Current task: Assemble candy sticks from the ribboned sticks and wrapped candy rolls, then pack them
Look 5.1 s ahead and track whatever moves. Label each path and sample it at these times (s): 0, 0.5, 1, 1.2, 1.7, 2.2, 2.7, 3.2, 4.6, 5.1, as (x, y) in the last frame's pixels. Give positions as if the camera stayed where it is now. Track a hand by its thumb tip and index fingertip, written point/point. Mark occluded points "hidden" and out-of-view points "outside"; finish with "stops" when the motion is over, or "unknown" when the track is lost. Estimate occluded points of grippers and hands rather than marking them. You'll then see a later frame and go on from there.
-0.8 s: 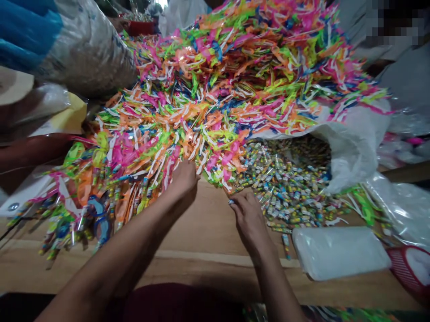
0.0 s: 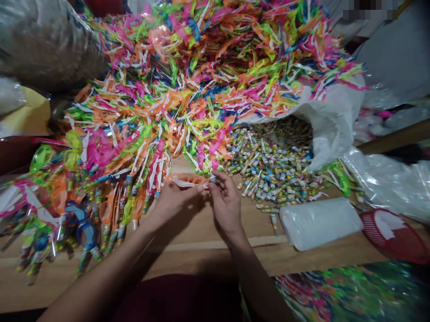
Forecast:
wrapped candy roll: (214, 180) (210, 190) (208, 194) (202, 200) hidden hidden hidden hidden hidden hidden
yellow toy glasses: hidden hidden hidden hidden hidden (189, 166) (193, 176) (184, 178) (184, 175) (159, 162)
wrapped candy roll: hidden hidden hidden hidden hidden (226, 180) (213, 178) (207, 179) (205, 190) (185, 197)
left hand: (205, 185)/(202, 184) (200, 182)/(196, 192) (203, 185)/(198, 195) (199, 189)/(193, 199) (184, 158)/(179, 158) (184, 174)/(187, 167) (179, 180)/(187, 175) (205, 181)/(198, 180) (202, 179)/(196, 194) (178, 177)/(167, 181)
right hand: (211, 183)/(212, 174) (206, 191)/(206, 185) (202, 197)/(207, 190) (195, 204)/(199, 195) (226, 179)/(221, 180) (227, 183)/(224, 176) (213, 181)/(211, 174) (205, 182)/(207, 175) (205, 192)/(202, 184) (206, 196)/(204, 190)

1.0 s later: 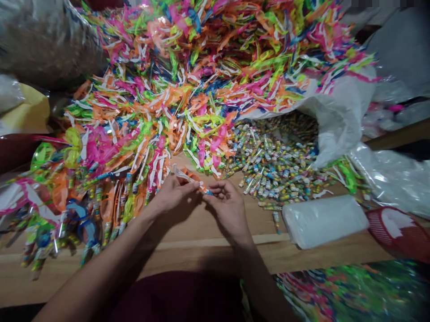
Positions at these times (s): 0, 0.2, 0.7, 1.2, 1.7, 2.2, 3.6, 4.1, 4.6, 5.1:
yellow toy glasses: hidden hidden hidden (190, 164) (193, 174) (184, 176) (185, 173) (159, 160) hidden hidden
wrapped candy roll: hidden hidden hidden (227, 177) (214, 176) (208, 177) (206, 188) (185, 196) hidden hidden
pink toy glasses: hidden hidden hidden hidden (197, 211) (197, 211) (197, 211) (197, 211) (206, 202) (200, 191)
left hand: (203, 183)/(198, 194) (199, 187)/(193, 198) (184, 155)/(179, 156) (184, 171)/(187, 165) (179, 178)/(187, 173) (205, 179)/(198, 178) (202, 177)/(196, 192) (177, 175)/(167, 179) (200, 214)/(200, 208) (194, 198)/(194, 201)
right hand: (203, 195)/(208, 188) (195, 202)/(199, 193) (227, 176)/(223, 178) (228, 181)/(225, 174) (214, 179)/(211, 172) (206, 180)/(207, 173) (206, 190)/(203, 181) (207, 194)/(205, 188) (241, 185)/(232, 184) (239, 187)/(232, 185)

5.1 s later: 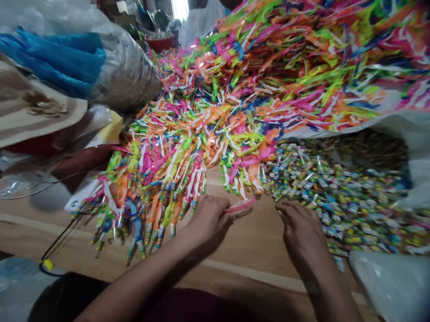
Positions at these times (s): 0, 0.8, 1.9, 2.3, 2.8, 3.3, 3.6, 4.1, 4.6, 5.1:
pink toy glasses: (239, 208) (220, 198) (219, 194) (215, 207) (209, 225) stops
wrapped candy roll: (280, 212) (242, 206) (237, 216) (218, 232) (189, 255) stops
wrapped candy roll: hidden hidden hidden (297, 218) (277, 218) (265, 215) (251, 209) (254, 208) (254, 212) hidden
left hand: (230, 215)/(229, 218) (242, 200)/(240, 199) (243, 200)/(231, 220) (187, 159)/(172, 146) (213, 171)/(218, 166) (222, 187)/(228, 186) (246, 188)/(236, 188) (258, 197)/(247, 203) (261, 205)/(248, 212) unknown
right hand: (283, 212)/(274, 208) (243, 208)/(243, 202) (235, 219)/(235, 207) (300, 217)/(289, 212) (281, 219)/(272, 214) (266, 218)/(263, 215) (251, 212)/(246, 205) (254, 210)/(250, 201) (248, 212)/(250, 204) (292, 223)/(284, 216)

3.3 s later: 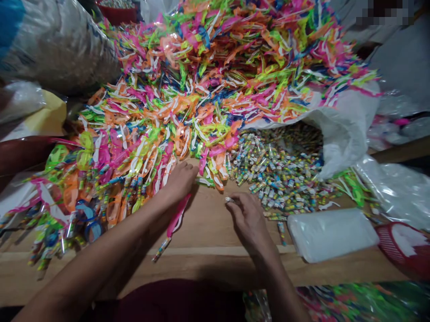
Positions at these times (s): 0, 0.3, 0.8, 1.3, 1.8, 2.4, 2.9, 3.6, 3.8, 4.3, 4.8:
wrapped candy roll: (228, 199) (217, 196) (218, 194) (219, 198) hidden hidden hidden hidden hidden hidden hidden
pink toy glasses: (203, 162) (203, 162) (203, 162) (203, 162) (203, 162) (200, 162) (202, 177) (204, 179) (204, 179) (199, 178) (200, 180)
wrapped candy roll: hidden hidden hidden hidden hidden (235, 201) (222, 195) (224, 197) (224, 197) (221, 199) (221, 200)
left hand: (191, 179)/(197, 177) (211, 176)/(203, 178) (220, 184)/(212, 191) (223, 191)/(213, 199) unknown
right hand: (230, 201)/(227, 199) (216, 199)/(212, 192) (219, 196)/(215, 188) (214, 199)/(216, 192) (249, 203)/(243, 198) (235, 200)/(232, 200) (220, 197)/(218, 189) (221, 197)/(218, 192) (221, 197)/(219, 191) (218, 200)/(216, 195) (217, 200)/(217, 196)

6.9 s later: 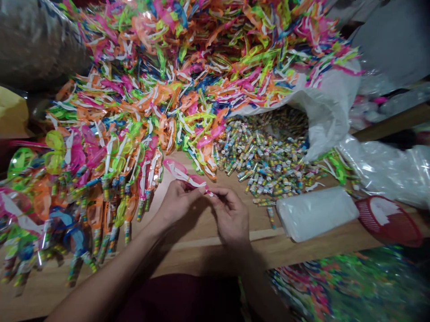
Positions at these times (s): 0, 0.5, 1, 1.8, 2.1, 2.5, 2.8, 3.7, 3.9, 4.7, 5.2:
pink toy glasses: (185, 175) (185, 175) (99, 133) hidden hidden hidden hidden hidden hidden hidden hidden
yellow toy glasses: hidden hidden hidden (185, 173) (194, 183) (176, 174) (176, 172) (177, 171) stops
wrapped candy roll: hidden hidden (242, 176) (229, 174) (218, 174) (208, 178) (204, 184) (202, 189) stops
left hand: (211, 188)/(205, 197) (216, 196)/(208, 197) (128, 144)/(115, 134) (183, 178)/(187, 170) (186, 184)/(189, 176) (200, 176)/(196, 182) (196, 175)/(189, 187) (198, 177)/(189, 196) (199, 178)/(184, 198) (201, 177)/(191, 194) (207, 184)/(192, 198)
right hand: (211, 195)/(208, 191) (206, 199)/(202, 190) (246, 175)/(242, 172) (230, 179)/(227, 171) (214, 176)/(214, 170) (206, 182)/(201, 173) (204, 186)/(201, 179) (202, 192)/(197, 185) (201, 194)/(200, 182) (202, 192)/(198, 185) (198, 198)/(200, 188)

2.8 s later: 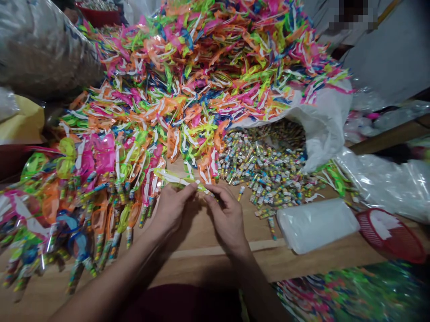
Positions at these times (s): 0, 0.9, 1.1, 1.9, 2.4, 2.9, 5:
left hand: (199, 183)/(192, 194) (201, 185)/(192, 203) (202, 186)/(187, 205) (204, 185)/(194, 202) (210, 192)/(195, 205) (151, 155)/(145, 149) unknown
right hand: (207, 194)/(204, 187) (205, 199)/(200, 193) (203, 201)/(202, 190) (205, 200)/(201, 193) (201, 205)/(203, 195) (241, 191)/(236, 190) unknown

